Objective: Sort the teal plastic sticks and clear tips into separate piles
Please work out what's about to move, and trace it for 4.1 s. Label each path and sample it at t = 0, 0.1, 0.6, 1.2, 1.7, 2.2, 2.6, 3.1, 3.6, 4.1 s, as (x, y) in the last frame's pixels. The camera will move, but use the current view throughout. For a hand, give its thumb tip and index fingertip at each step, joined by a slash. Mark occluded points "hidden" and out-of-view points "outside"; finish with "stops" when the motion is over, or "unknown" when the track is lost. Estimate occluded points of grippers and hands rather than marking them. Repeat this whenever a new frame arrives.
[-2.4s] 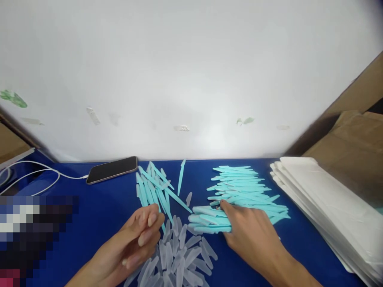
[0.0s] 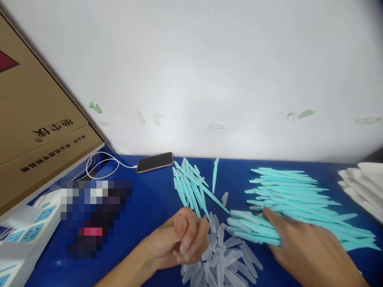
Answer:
left hand: (188, 217)/(176, 250) (186, 216)/(175, 251) (184, 215)/(175, 250) (189, 219)/(174, 250) (185, 218)/(174, 250) (186, 217)/(175, 252) (181, 218)/(177, 255) (180, 221)/(176, 257) (178, 225)/(172, 260) (155, 234)/(169, 265)

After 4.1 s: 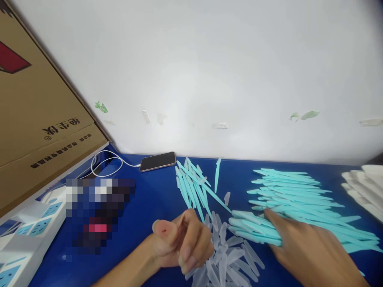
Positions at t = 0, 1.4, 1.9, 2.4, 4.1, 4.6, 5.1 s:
bundle of teal plastic sticks: (263, 229) (258, 219) (254, 211) (255, 211) hidden (254, 211) (254, 211)
left hand: (162, 228)/(173, 259) (149, 206)/(174, 227) (160, 220)/(170, 239) (137, 167)/(174, 170) (111, 241)/(195, 203) (109, 244)/(198, 200) (113, 244)/(199, 196)
right hand: (283, 238)/(262, 218) (280, 230)/(262, 206) (273, 224)/(261, 201) (276, 225)/(265, 207) unknown

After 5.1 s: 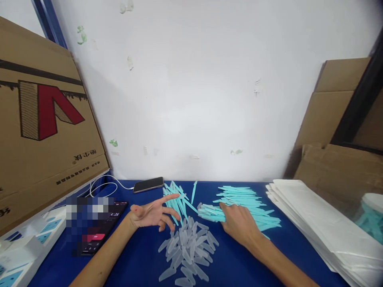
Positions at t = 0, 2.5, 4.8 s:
left hand: (135, 209)/(179, 196) (137, 208)/(180, 197) (178, 203)/(179, 208)

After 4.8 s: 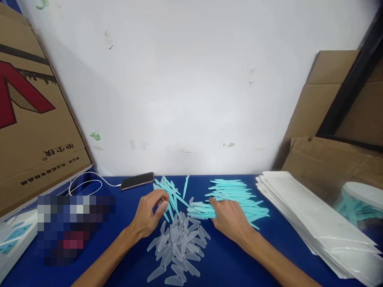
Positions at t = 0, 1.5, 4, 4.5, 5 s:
bundle of teal plastic sticks: (207, 211) (205, 215) (155, 217) (155, 220) (163, 233)
left hand: (168, 200)/(169, 205) (181, 205)/(189, 204) (149, 193)/(151, 215) (153, 189)/(160, 217) (173, 202)/(162, 236)
right hand: (217, 217)/(211, 205) (215, 219)/(211, 214) (140, 272)/(142, 263) (187, 189)/(183, 177) (183, 210)/(181, 209)

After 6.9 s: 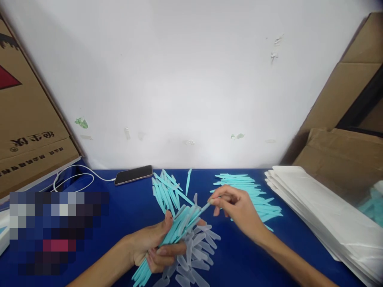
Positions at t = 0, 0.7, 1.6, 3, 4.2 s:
bundle of teal plastic sticks: hidden (164, 229) (165, 233) (169, 239) (171, 242)
teal plastic stick: (190, 222) (229, 204) (224, 214) (223, 218) (223, 218)
clear plastic tip: hidden hidden (206, 215) (208, 203) (205, 207)
right hand: (209, 200)/(212, 203) (235, 171)/(231, 175) (204, 214)/(214, 224) (212, 201)/(218, 203) (210, 206)/(210, 207)

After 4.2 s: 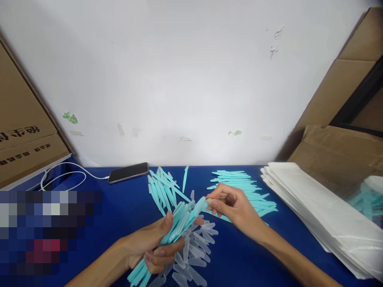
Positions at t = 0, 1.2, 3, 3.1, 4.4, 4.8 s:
bundle of teal plastic sticks: (167, 242) (169, 243) (170, 233) (170, 236) (166, 233) (165, 231)
teal plastic stick: hidden (195, 216) (218, 219) stops
teal plastic stick: hidden hidden hidden hidden (255, 209) (256, 224)
left hand: (173, 211)/(199, 229) (185, 219)/(206, 230) (177, 207)/(199, 214) (179, 210)/(201, 219) (177, 201)/(195, 206) (176, 198)/(194, 205)
right hand: (207, 203)/(207, 205) (211, 194)/(213, 199) unknown

